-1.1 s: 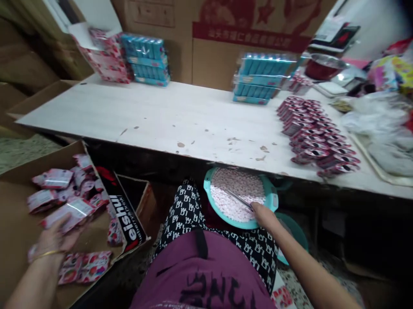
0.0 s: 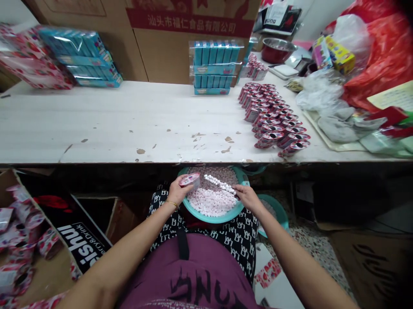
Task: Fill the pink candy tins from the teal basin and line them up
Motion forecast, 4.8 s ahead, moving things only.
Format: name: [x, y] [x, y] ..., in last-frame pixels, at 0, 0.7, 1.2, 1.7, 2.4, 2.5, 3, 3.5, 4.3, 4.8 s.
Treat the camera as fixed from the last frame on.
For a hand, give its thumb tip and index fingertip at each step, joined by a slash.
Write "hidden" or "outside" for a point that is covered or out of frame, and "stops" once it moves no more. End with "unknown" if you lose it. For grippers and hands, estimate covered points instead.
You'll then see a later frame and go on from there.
long metal scoop: [221, 185] [219, 188] [223, 184] [207, 188] [213, 183] [214, 183] [216, 196] [216, 187] [226, 190] [226, 190]
pink candy tin: [190, 180] [199, 185] [194, 182] [180, 183] [196, 183] [194, 183] [185, 182] [193, 184] [194, 183] [245, 158]
left hand: [193, 185]/[189, 177] [195, 182]/[196, 179] [189, 182]/[191, 178] [175, 183]/[177, 178] [190, 183]/[192, 179] [188, 183]/[190, 179] [178, 184]/[182, 181] [188, 184]/[191, 182] [189, 185]/[192, 183] [198, 179]/[200, 173]
right hand: [233, 192]/[228, 193] [233, 193]/[228, 195] [241, 187]/[234, 187] [218, 192]/[213, 191] [227, 186]/[223, 187] [233, 186]/[227, 186] [226, 199]/[222, 198] [232, 189]/[222, 189] [200, 183]/[195, 178] [254, 160]/[246, 149]

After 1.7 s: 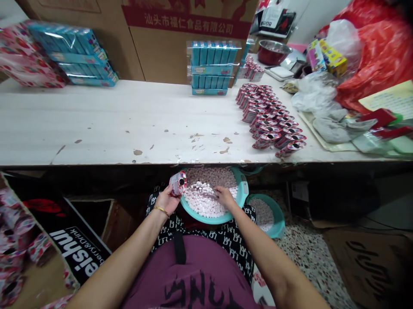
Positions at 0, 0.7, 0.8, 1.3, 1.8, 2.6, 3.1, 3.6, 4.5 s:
long metal scoop: [205, 189] [212, 184] [213, 184] [215, 197] [215, 188] [225, 191] stops
pink candy tin: [179, 184] [194, 184] [192, 184] [183, 183] [192, 185] [193, 184] [244, 159] [261, 147] [254, 146]
left hand: [173, 184]/[176, 179] [189, 184]/[191, 180] [187, 184]/[189, 180] [177, 185]/[180, 183] [186, 185]/[189, 183] [187, 186]/[191, 184] [197, 180]/[199, 174] [148, 186]/[146, 177] [257, 148]/[259, 134]
right hand: [216, 193]/[211, 192] [226, 187]/[222, 188] [232, 187]/[226, 187] [224, 200]/[221, 198] [231, 190]/[221, 189] [199, 185]/[194, 179] [252, 160]/[244, 150] [276, 154]/[275, 143] [272, 145]/[266, 147]

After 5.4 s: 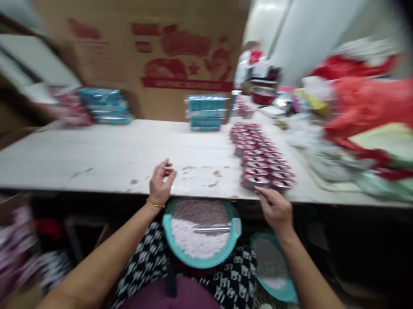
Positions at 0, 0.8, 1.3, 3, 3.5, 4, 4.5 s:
long metal scoop: [212, 229] [197, 241] [203, 236] [192, 223] [199, 230] [193, 221] [193, 218]
pink candy tin: hidden hidden hidden [185, 219] [169, 216] [180, 218] [179, 215]
left hand: [172, 175]/[166, 162] [40, 280]/[33, 265] unknown
right hand: [257, 198]/[251, 190] [208, 248]/[208, 245] [217, 243]/[217, 245] [206, 223]/[204, 226] [206, 231]/[202, 231] [213, 224]/[206, 222] [215, 222]/[211, 223]

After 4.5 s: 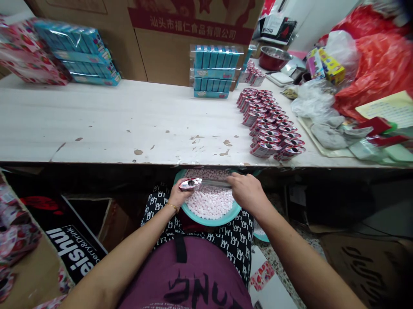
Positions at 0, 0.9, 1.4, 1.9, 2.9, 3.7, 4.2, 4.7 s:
long metal scoop: [216, 182] [226, 191] [214, 196] [211, 203] [207, 187] [222, 186] [216, 191] [205, 190]
pink candy tin: [190, 184] [263, 155] stops
pink candy tin: hidden hidden hidden outside [178, 186] [196, 180] [202, 187] [178, 183]
left hand: [195, 192]/[191, 181] [196, 169]/[190, 154] unknown
right hand: [235, 185]/[229, 187] [276, 157]/[270, 145] [230, 198]/[223, 194] [231, 202]/[223, 200] [218, 194]/[215, 196] [232, 193]/[229, 194] [233, 195]/[228, 196] [210, 195]/[205, 193]

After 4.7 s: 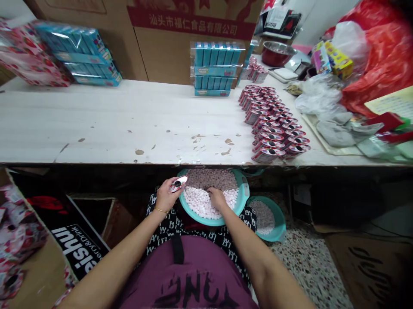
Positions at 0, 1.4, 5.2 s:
long metal scoop: [206, 191] [211, 197] [213, 196]
pink candy tin: [179, 184] [187, 186] [224, 140]
left hand: [183, 187]/[180, 180] [188, 190]/[188, 182] unknown
right hand: [212, 195]/[206, 193] [220, 198]/[215, 197] [225, 200]/[223, 200]

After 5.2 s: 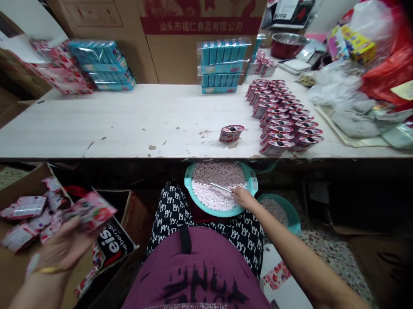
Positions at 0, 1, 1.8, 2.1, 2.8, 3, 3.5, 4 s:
long metal scoop: [221, 187] [223, 177] [232, 179] [216, 188] [221, 179] [218, 179] [229, 174] [238, 173]
pink candy tin: hidden [197, 176] [206, 178] [194, 176] [205, 180] [204, 180] [206, 177] [207, 173]
right hand: [232, 192]/[231, 193] [233, 185]/[230, 180] [245, 186]/[243, 182] [220, 191]/[218, 187] [233, 185]/[229, 180] [231, 184]/[229, 182] [240, 180]/[237, 174] [250, 182]/[246, 175]

